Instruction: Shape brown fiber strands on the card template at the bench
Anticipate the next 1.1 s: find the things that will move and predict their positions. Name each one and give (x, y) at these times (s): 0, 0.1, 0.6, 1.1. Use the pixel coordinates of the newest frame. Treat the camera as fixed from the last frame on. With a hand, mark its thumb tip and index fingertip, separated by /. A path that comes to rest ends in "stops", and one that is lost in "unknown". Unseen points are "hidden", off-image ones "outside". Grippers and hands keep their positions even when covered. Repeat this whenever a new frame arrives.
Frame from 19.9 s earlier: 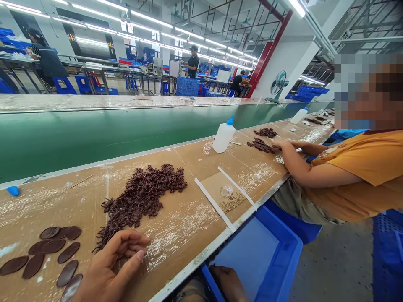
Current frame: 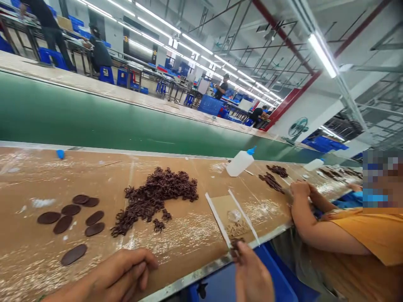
small brown fiber strand piece: (236, 249) (247, 237) (244, 215) (240, 215)
right hand: (239, 239)/(234, 240) (247, 230)/(249, 233) (244, 211)/(246, 211) (240, 211)/(242, 211)

